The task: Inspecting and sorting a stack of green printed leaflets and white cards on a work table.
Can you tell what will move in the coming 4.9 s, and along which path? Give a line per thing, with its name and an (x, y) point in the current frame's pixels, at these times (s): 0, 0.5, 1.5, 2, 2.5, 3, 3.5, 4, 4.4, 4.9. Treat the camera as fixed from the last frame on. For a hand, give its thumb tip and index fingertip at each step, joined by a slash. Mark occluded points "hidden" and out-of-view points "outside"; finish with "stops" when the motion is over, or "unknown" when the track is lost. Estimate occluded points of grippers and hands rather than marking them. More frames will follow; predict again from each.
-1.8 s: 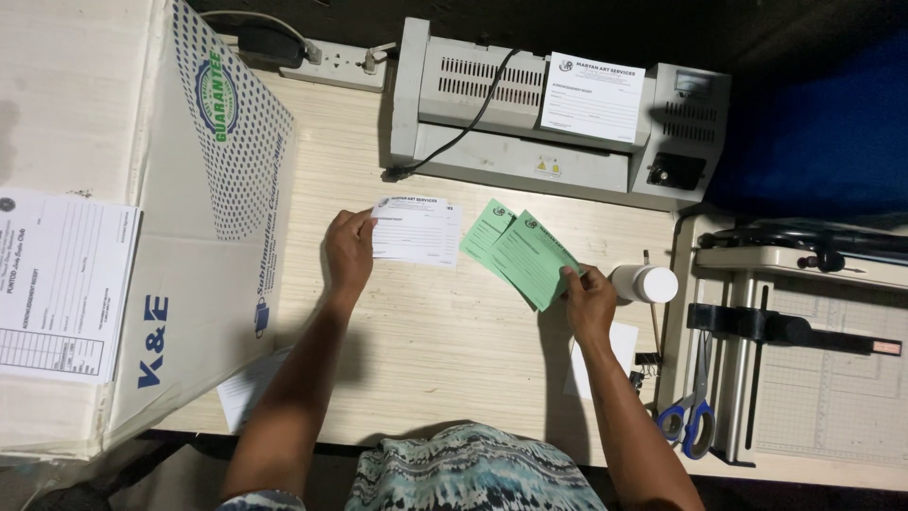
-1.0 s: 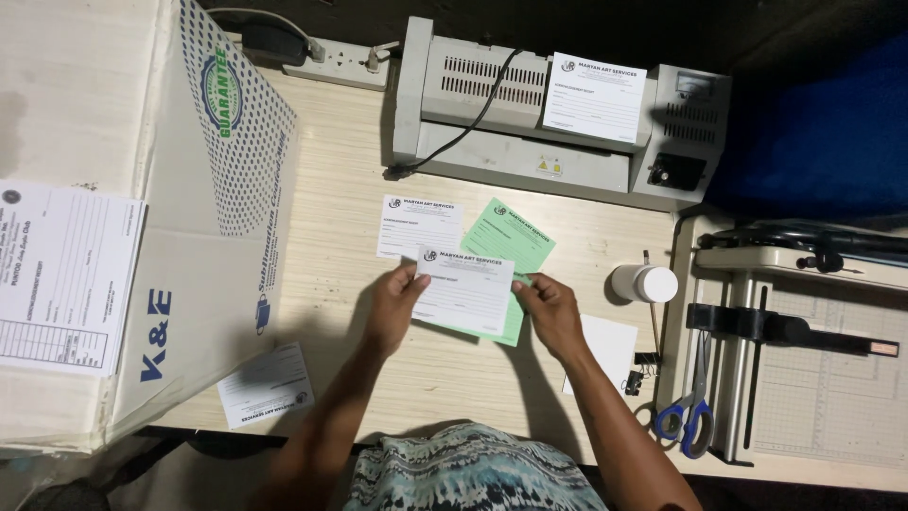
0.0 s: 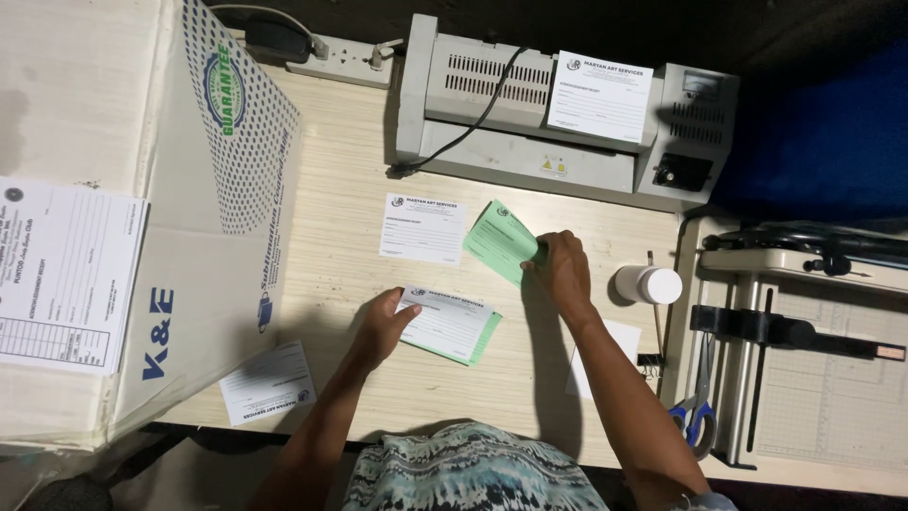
white printed card: (445, 322) (437, 319) (404, 281) (432, 287) (454, 284) (465, 266) (465, 268) (461, 266) (464, 259) (478, 276)
green printed leaflet: (467, 339) (459, 336) (425, 294) (460, 309) (487, 298) (486, 290) (487, 296) (481, 297) hidden hidden
white printed card: (421, 229) (421, 229) (395, 258) (441, 264) hidden hidden hidden hidden hidden hidden
green printed leaflet: (502, 241) (476, 241) (497, 246) (497, 246) (479, 259) (515, 263) (518, 272) (519, 254) (519, 260) hidden
left hand: (419, 306)/(424, 297) (409, 303)/(415, 292) (378, 288)/(375, 285) (402, 282)/(403, 262) (425, 281)/(431, 267) (439, 269)/(436, 251) (437, 266)/(430, 240) (434, 264)/(427, 240) (436, 261)/(434, 243) (456, 279)/(456, 268)
right hand: (525, 266)/(543, 243) (490, 244)/(497, 211) (435, 270)/(433, 264) (508, 268)/(532, 220) (512, 270)/(508, 261) (511, 279)/(506, 265) (534, 261)/(527, 271) (532, 256)/(521, 258) (547, 249)/(516, 253) (503, 282)/(495, 268)

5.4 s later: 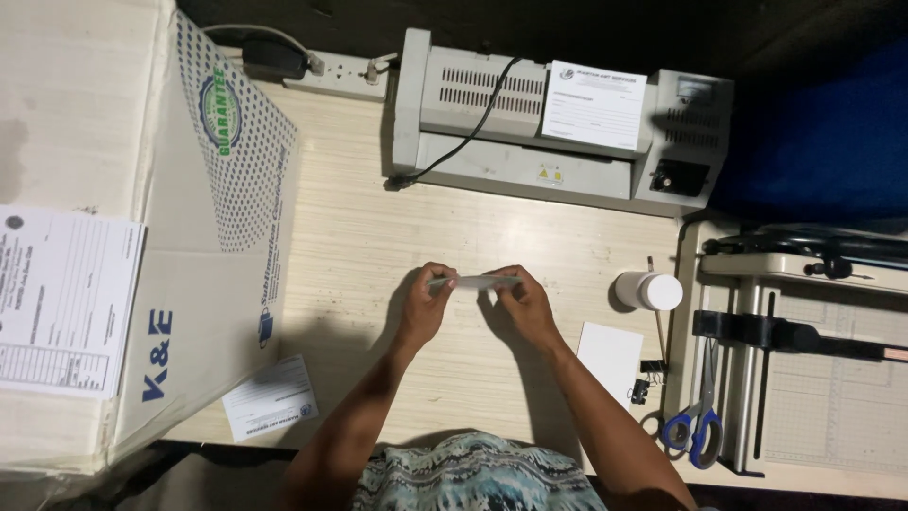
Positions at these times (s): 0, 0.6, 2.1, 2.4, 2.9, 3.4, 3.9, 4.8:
white printed card: (475, 282) (610, 105) hidden hidden hidden hidden hidden hidden
stack of white and green printed forms: (594, 104) (594, 104) (593, 105) (594, 113) (561, 142) (551, 148) (554, 141) (553, 133)
left hand: (456, 280)/(454, 276) (477, 255)/(474, 239) (452, 303)/(452, 291) (450, 298)/(450, 286) (519, 171)/(507, 119) (526, 149)/(530, 132) (531, 150)/(530, 121) (537, 149)/(525, 104)
right hand: (503, 289)/(494, 280) (646, 118)/(651, 112) (590, 122)/(579, 138) (594, 134)/(588, 136) (577, 164)/(590, 142) (567, 161)/(576, 148) (560, 157)/(569, 120) (613, 129)/(586, 105)

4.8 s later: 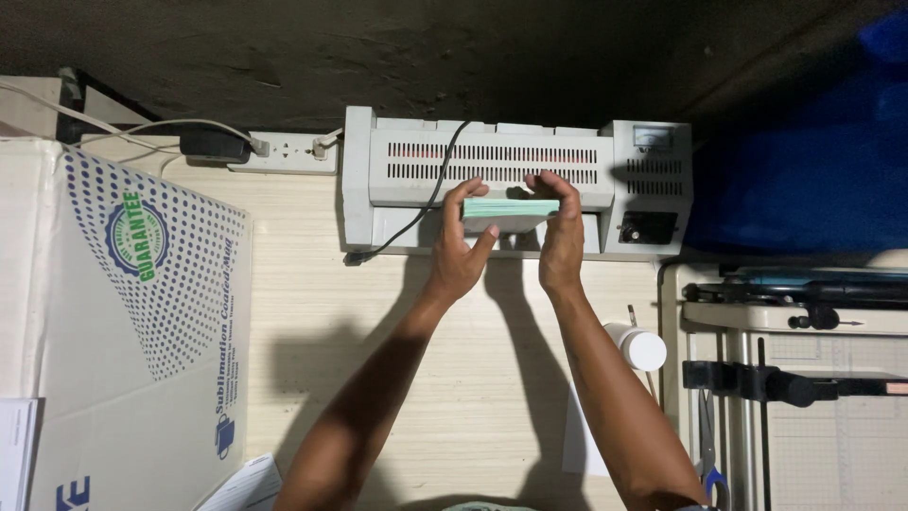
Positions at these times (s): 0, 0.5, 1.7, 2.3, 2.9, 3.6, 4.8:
left hand: (498, 226)/(479, 183) (494, 223)/(472, 176) (480, 216)/(478, 196) (463, 228)/(445, 194) (475, 229)/(470, 196) (479, 219)/(477, 207) (479, 226)/(473, 212)
right hand: (573, 208)/(543, 177) (568, 219)/(541, 175) (526, 222)/(564, 164) (540, 232)/(534, 219) (530, 235)/(538, 201) (551, 211)/(536, 202) (519, 256)/(538, 199)

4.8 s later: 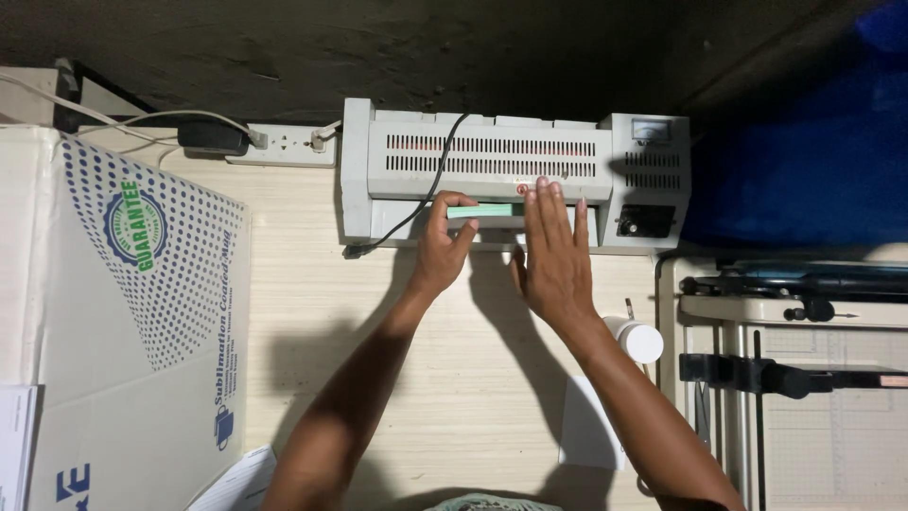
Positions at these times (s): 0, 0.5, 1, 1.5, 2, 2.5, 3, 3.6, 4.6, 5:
right hand: (516, 250)/(535, 193) (540, 253)/(567, 183) (524, 254)/(556, 189) (523, 250)/(554, 187) (528, 236)/(527, 235) (514, 236)/(509, 226) (510, 236)/(512, 214) (520, 235)/(526, 218) (520, 237)/(526, 204) (542, 210)/(530, 205)

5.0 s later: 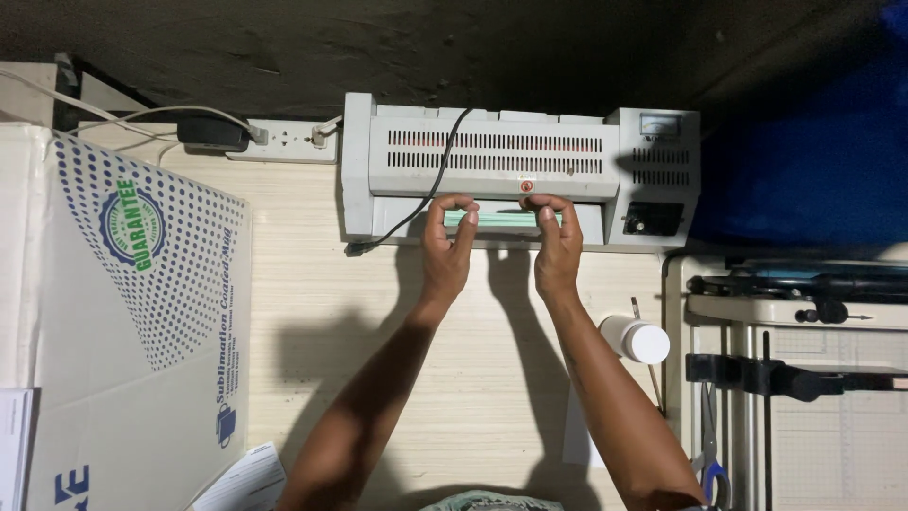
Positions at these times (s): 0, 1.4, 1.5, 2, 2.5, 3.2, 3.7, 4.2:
stack of white and green printed forms: (502, 220) (492, 226) (484, 249) (492, 430) outside outside outside (475, 505)
left hand: (473, 213)/(471, 206) (474, 231)/(467, 213) (466, 241)/(453, 208) (452, 450)/(460, 433) outside outside outside (424, 508)/(451, 488)
right hand: (546, 206)/(533, 201) (503, 239)/(511, 229) (509, 262)/(516, 249) (522, 435)/(506, 410) outside outside outside outside/(509, 488)

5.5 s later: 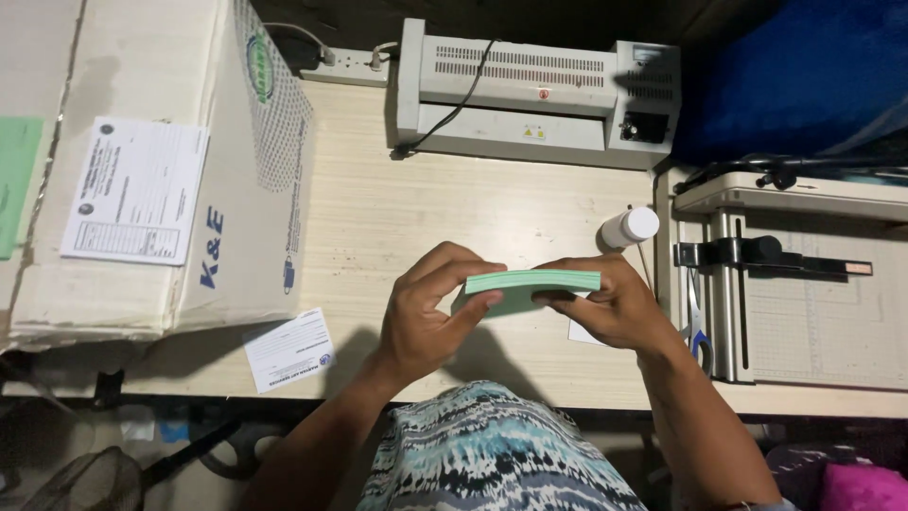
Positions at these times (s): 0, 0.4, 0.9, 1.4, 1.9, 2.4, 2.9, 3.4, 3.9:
stack of white and green printed forms: (529, 288) (530, 302) (534, 293) (531, 283) (549, 259) (522, 152) (521, 135) stops
left hand: (500, 298)/(502, 273) (496, 289)/(499, 277) (496, 298)/(502, 279) (496, 301)/(496, 277) (512, 315)/(526, 297) (505, 156)/(498, 140) (508, 137)/(503, 120) (504, 139)/(501, 128) (505, 139)/(502, 129)
right hand: (546, 303)/(534, 278) (547, 315)/(550, 310) (544, 318)/(545, 308) (545, 297)/(545, 290) (569, 248)/(555, 241) (541, 164)/(535, 146) (521, 149)/(530, 117) (518, 150)/(521, 130) (517, 151)/(522, 133)

